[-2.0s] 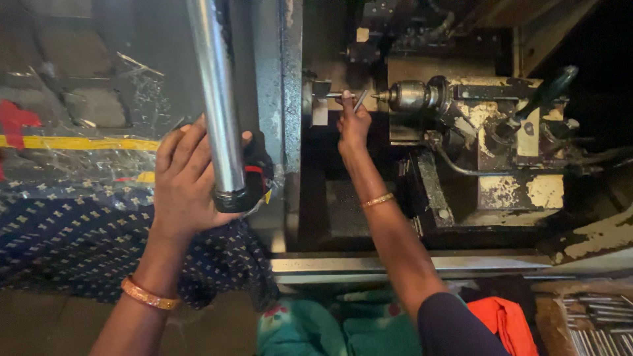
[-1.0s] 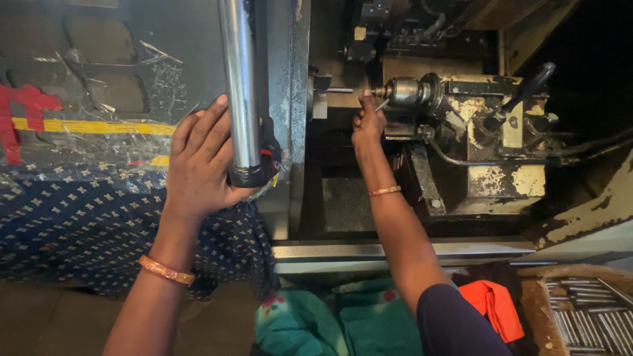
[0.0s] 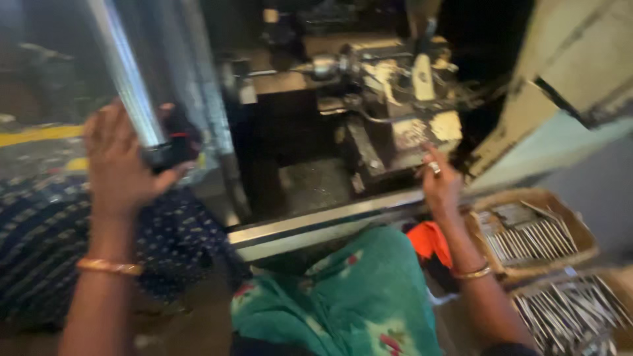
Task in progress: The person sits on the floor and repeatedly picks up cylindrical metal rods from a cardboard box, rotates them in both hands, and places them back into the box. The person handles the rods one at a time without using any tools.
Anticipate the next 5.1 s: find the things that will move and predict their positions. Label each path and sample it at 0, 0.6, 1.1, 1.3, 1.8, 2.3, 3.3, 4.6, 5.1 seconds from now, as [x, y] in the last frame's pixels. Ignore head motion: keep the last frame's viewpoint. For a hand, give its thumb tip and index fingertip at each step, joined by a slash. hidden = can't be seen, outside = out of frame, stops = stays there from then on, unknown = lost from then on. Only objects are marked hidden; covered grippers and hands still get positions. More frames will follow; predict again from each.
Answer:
threaded steel rod: [434, 167] outside outside outside outside outside outside [466, 216] [463, 217]
sliding machine door with steel handle and blue cloth: [89, 163] [89, 163] [89, 163] [89, 163] [89, 163] [89, 163] [104, 166] [324, 128] [356, 155]
left hand: [197, 162]/[166, 114] [208, 167]/[181, 127] [202, 167]/[181, 129] [200, 169]/[181, 131] [157, 168]/[177, 130] [130, 148]/[161, 116] [166, 86]/[159, 99] [555, 32]/[527, 36] unknown
right hand: [427, 158]/[425, 140] outside outside outside outside outside [632, 138]/[623, 131] [470, 225]/[461, 210] [465, 223]/[466, 211]

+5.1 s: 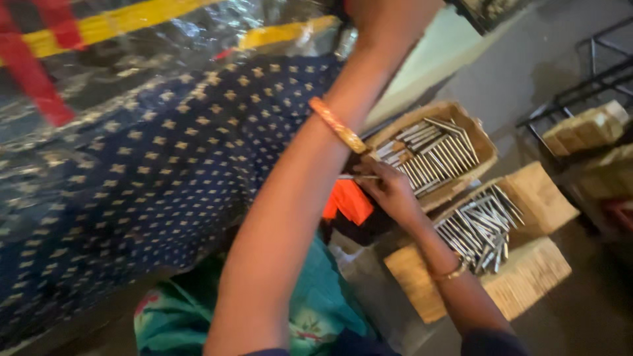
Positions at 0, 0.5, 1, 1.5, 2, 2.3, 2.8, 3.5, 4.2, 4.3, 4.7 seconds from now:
threaded steel rod: [358, 177] [374, 170] [383, 165] [388, 162] [393, 160] [391, 161] [387, 163] [395, 161] [405, 155] [404, 157] [407, 162]
hexagonal metal sleeve: hidden hidden hidden [388, 237] [388, 237] [388, 237] [391, 235] [394, 234] [369, 220] stops
orange and black cloth: [350, 207] [350, 207] [345, 201] [334, 184] [341, 197] [340, 200] [352, 217] stops
sliding machine door with steel handle and blue cloth: [146, 156] [191, 178] stops
right hand: [361, 183]/[360, 169] [379, 169]/[383, 162] [381, 167]/[391, 152] [389, 166]/[400, 151] [394, 164]/[408, 147] [391, 164]/[406, 147] [386, 165]/[399, 150] [396, 163]/[409, 147] [416, 154]/[411, 136] [415, 155]/[409, 137] [418, 158]/[407, 144]

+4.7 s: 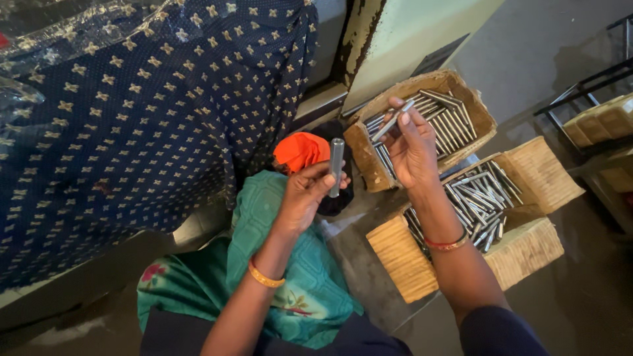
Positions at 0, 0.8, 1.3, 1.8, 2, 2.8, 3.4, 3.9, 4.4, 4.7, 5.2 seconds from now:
threaded steel rod: [393, 121] [389, 123] [382, 129] [379, 133] [377, 133] [379, 137] [380, 139] [380, 136] [375, 131] stops
hexagonal metal sleeve: [335, 167] [315, 153] [318, 153] [319, 154] [318, 155] [317, 156] stops
left hand: [331, 179]/[339, 164] [318, 163]/[318, 149] [323, 165]/[322, 151] [324, 166]/[324, 152] [324, 167]/[324, 152] [325, 167]/[326, 152] [324, 168]/[326, 153] [324, 168]/[326, 153] [321, 165]/[324, 152] stops
right hand: [404, 116]/[394, 102] [400, 122]/[394, 100] [393, 129]/[391, 105] [389, 133]/[389, 108] [387, 134]/[387, 108] [385, 137]/[390, 124] [383, 135]/[390, 128] [384, 132]/[392, 125] [383, 134]/[387, 113] [388, 131]/[383, 120] [385, 133]/[388, 113]

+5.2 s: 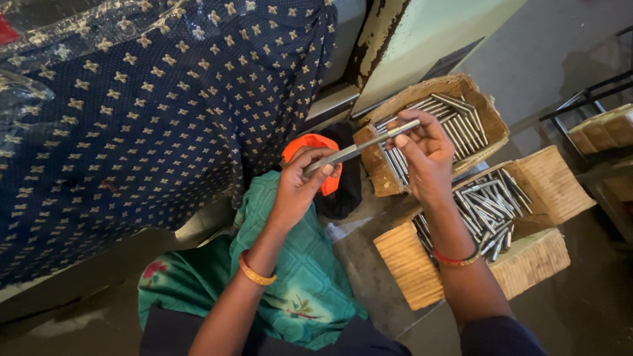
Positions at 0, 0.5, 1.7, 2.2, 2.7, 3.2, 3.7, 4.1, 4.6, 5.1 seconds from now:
threaded steel rod: [388, 134] [391, 139] [384, 141] [382, 143] [381, 145] [380, 148] [382, 151] [386, 151] [380, 149] [379, 151]
left hand: [330, 166]/[334, 155] [332, 167]/[335, 156] [321, 158]/[331, 162] [318, 159]/[325, 164] [315, 158]/[323, 165] [314, 159]/[322, 167] [313, 158]/[323, 166] [310, 158]/[321, 165] [301, 157]/[312, 165] [299, 156]/[311, 165]
right hand: [399, 137]/[404, 117] [403, 136]/[402, 125] [397, 145]/[392, 127] [393, 140]/[391, 138] [397, 135]/[391, 140] [392, 138]/[387, 142] [388, 143]/[383, 145] [390, 154]/[386, 147] stops

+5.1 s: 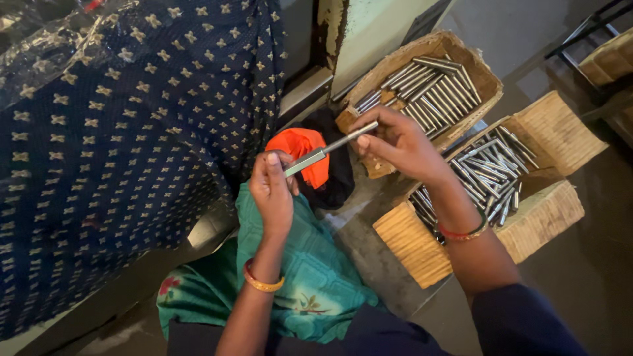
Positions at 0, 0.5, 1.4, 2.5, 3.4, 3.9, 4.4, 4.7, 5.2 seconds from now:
threaded steel rod: [351, 137] [349, 137] [344, 141] [345, 140] [342, 141] stops
right hand: [361, 140]/[356, 133] [358, 138]/[353, 130] [353, 141]/[351, 133] [357, 138]/[353, 123] [359, 145]/[353, 131] [358, 141]/[352, 125] [356, 135]/[357, 130] [362, 119]/[358, 129] [360, 130]/[354, 128]

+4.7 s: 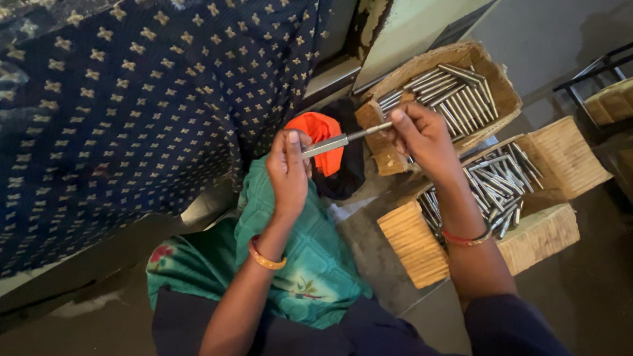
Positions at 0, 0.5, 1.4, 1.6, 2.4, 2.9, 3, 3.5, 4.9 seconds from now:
right hand: [394, 112]/[387, 121] [390, 123]/[383, 120] [387, 131]/[379, 119] [381, 126]/[374, 124] [380, 124]/[373, 122] [378, 134]/[373, 127] [384, 139]/[377, 128] [380, 131]/[376, 129] [382, 136]/[375, 122]

